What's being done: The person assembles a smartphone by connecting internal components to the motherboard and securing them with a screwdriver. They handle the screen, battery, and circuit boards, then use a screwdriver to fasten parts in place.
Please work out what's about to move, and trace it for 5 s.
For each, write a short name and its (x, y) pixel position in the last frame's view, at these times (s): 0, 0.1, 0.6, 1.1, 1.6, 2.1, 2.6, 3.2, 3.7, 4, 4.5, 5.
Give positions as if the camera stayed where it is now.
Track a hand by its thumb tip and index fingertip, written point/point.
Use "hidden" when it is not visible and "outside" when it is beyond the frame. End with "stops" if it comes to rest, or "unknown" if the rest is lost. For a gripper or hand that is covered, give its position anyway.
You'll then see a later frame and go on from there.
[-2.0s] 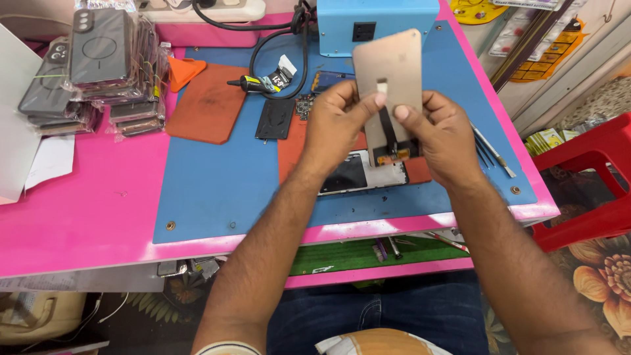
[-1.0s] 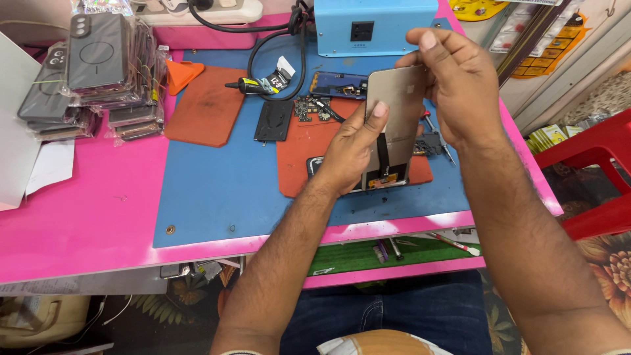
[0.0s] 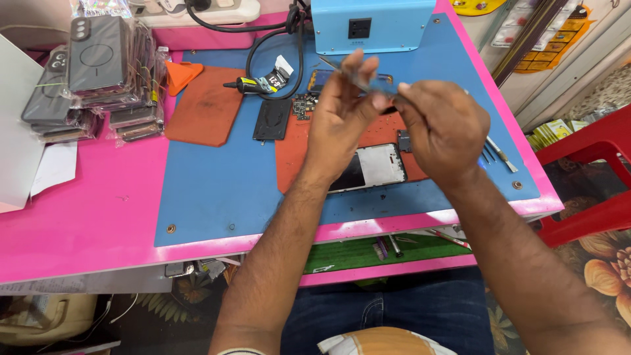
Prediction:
phone display panel with flex cable: (370, 87) (373, 88) (378, 93) (386, 94) (371, 115) (371, 129) (370, 130) (375, 133) (372, 135) (372, 135) (373, 143) (374, 144)
left hand: (380, 101)/(362, 54) (386, 127)/(357, 54) (397, 142)/(367, 52) (404, 140)/(380, 47) (332, 80)/(398, 78) (331, 98)/(397, 110) (336, 108)/(395, 106) (350, 117)/(398, 130) (354, 118)/(395, 134) (369, 119)/(392, 138) (372, 106)/(402, 132) (376, 108)/(400, 144)
right hand: (396, 100)/(405, 89) (395, 106)/(402, 97) (390, 119)/(402, 115) (396, 126)/(420, 128) (402, 109)/(418, 95) (404, 93)/(418, 77) (403, 96)/(419, 79) (410, 99)/(428, 85) (408, 100)/(424, 88) (405, 101)/(423, 97) (395, 102)/(407, 79) (394, 103)/(407, 89)

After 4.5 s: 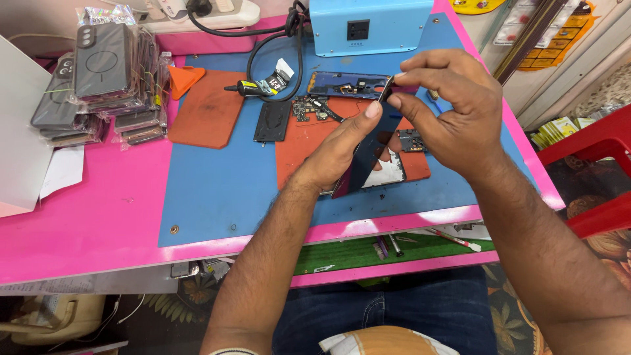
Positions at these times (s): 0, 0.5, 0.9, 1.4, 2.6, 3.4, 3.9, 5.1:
phone display panel with flex cable: (371, 141) (371, 142) (371, 121) (393, 87) (418, 93) (423, 104) (412, 137) (410, 136)
phone midframe chassis: (375, 173) (375, 173) (375, 173) (375, 173) (311, 163) (310, 163) stops
left hand: (369, 104)/(400, 130) (373, 106)/(398, 142) (370, 96)/(400, 106) (360, 113)/(340, 59) (304, 183)/(280, 100) (305, 180)/(279, 93) (301, 176)/(278, 85) (302, 174)/(282, 80)
right hand: (391, 99)/(402, 76) (390, 101)/(403, 87) (377, 110)/(400, 63) (404, 134)/(390, 64) (437, 155)/(434, 75) (447, 163)/(441, 80) (435, 186)/(422, 102) (429, 183)/(419, 97)

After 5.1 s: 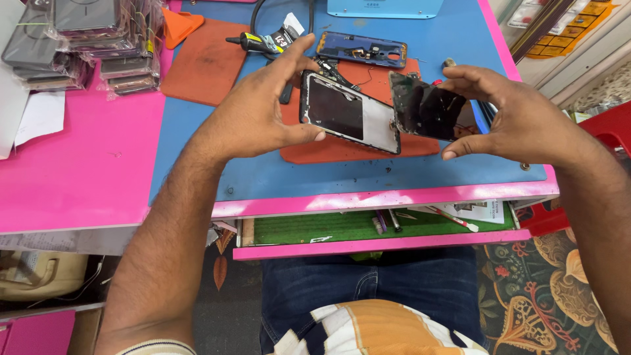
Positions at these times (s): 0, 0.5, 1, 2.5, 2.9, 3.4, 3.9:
phone display panel with flex cable: (434, 108) (421, 110) (411, 85) (405, 84) (401, 88) (406, 70) (400, 71)
phone midframe chassis: (350, 113) (356, 117) (359, 118) (361, 72) (363, 71) (377, 80) (378, 82)
left hand: (319, 139)/(309, 31) (324, 140)/(318, 33) (342, 135)/(341, 36) (368, 98)/(361, 54) (372, 100)/(368, 55) (384, 107)/(374, 59) (387, 110)/(373, 63)
right hand: (448, 159)/(448, 68) (437, 162)/(432, 81) (412, 145)/(410, 80) (420, 121)/(408, 82) (418, 123)/(407, 82) (411, 111)/(402, 71) (400, 115)/(396, 75)

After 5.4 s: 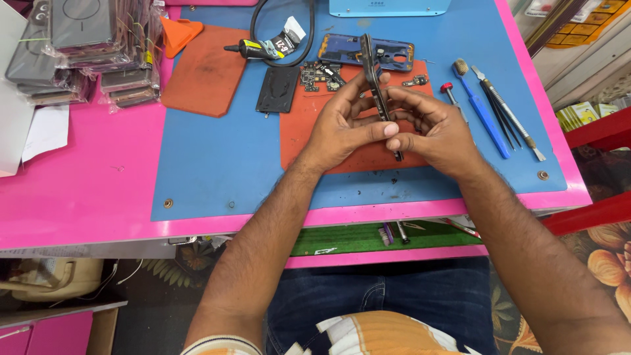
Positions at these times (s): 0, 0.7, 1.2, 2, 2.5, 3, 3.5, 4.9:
phone midframe chassis: (378, 98) (376, 98) (369, 99) (380, 93) (381, 96) (376, 97) (379, 88) (385, 119)
left hand: (389, 127)/(379, 69) (388, 130)/(380, 71) (386, 133)/(381, 67) (332, 79)/(335, 62) (328, 95)/(330, 83) (331, 98)/(328, 88) (325, 89)/(322, 68) (377, 104)/(380, 88)
right hand: (390, 143)/(390, 90) (389, 145)/(391, 90) (381, 149)/(387, 92) (396, 131)/(444, 64) (436, 102)/(433, 81) (430, 107)/(428, 83) (426, 107)/(435, 92) (405, 125)/(404, 86)

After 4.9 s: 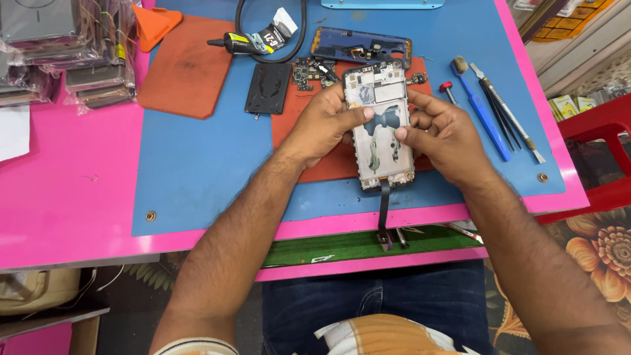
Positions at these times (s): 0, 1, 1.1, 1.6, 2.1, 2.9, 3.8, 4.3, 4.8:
phone midframe chassis: (379, 125) (370, 105) (369, 105) (367, 104) (374, 105) (356, 131) stops
small charging circuit board: (416, 79) (416, 79) (416, 79) (416, 79) (416, 79) hidden (422, 68) (397, 106) (381, 109)
left hand: (371, 110)/(374, 93) (340, 82)/(330, 62) (339, 84)/(330, 62) (340, 83)/(331, 59) (340, 68)/(342, 69) (377, 166)/(380, 103) (375, 166)/(374, 104) (376, 163)/(371, 102) (374, 163)/(368, 105)
right hand: (400, 132)/(399, 91) (429, 144)/(422, 112) (417, 153)/(414, 110) (399, 147)/(402, 105) (402, 136)/(403, 110) (406, 108)/(400, 87) (432, 76)/(439, 70) (406, 96)/(402, 94) (383, 110)/(387, 106)

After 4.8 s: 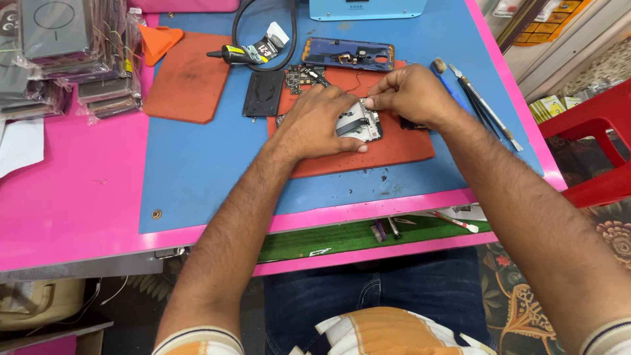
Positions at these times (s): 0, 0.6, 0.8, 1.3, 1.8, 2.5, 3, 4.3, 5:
phone midframe chassis: (340, 122) (342, 119) (344, 118) (342, 116) (346, 117) (339, 124) (340, 128) (329, 139) (337, 137)
small charging circuit board: (366, 104) (375, 98) (375, 96) (379, 94) (379, 96) (378, 90) (380, 94) (374, 119) (374, 119)
left hand: (362, 154)/(354, 100) (365, 144)/(361, 89) (363, 141)/(363, 86) (366, 144)/(376, 97) (375, 145)/(371, 82) (377, 89)/(369, 81) (384, 92)/(373, 88) (369, 117)/(357, 113) (374, 164)/(368, 115)
right hand: (368, 105)/(372, 101) (382, 103)/(383, 96) (383, 100)/(386, 87) (384, 100)/(384, 86) (385, 99)/(385, 87) (387, 105)/(384, 90) (387, 107)/(384, 93) (473, 87)/(477, 84) (464, 92)/(465, 88)

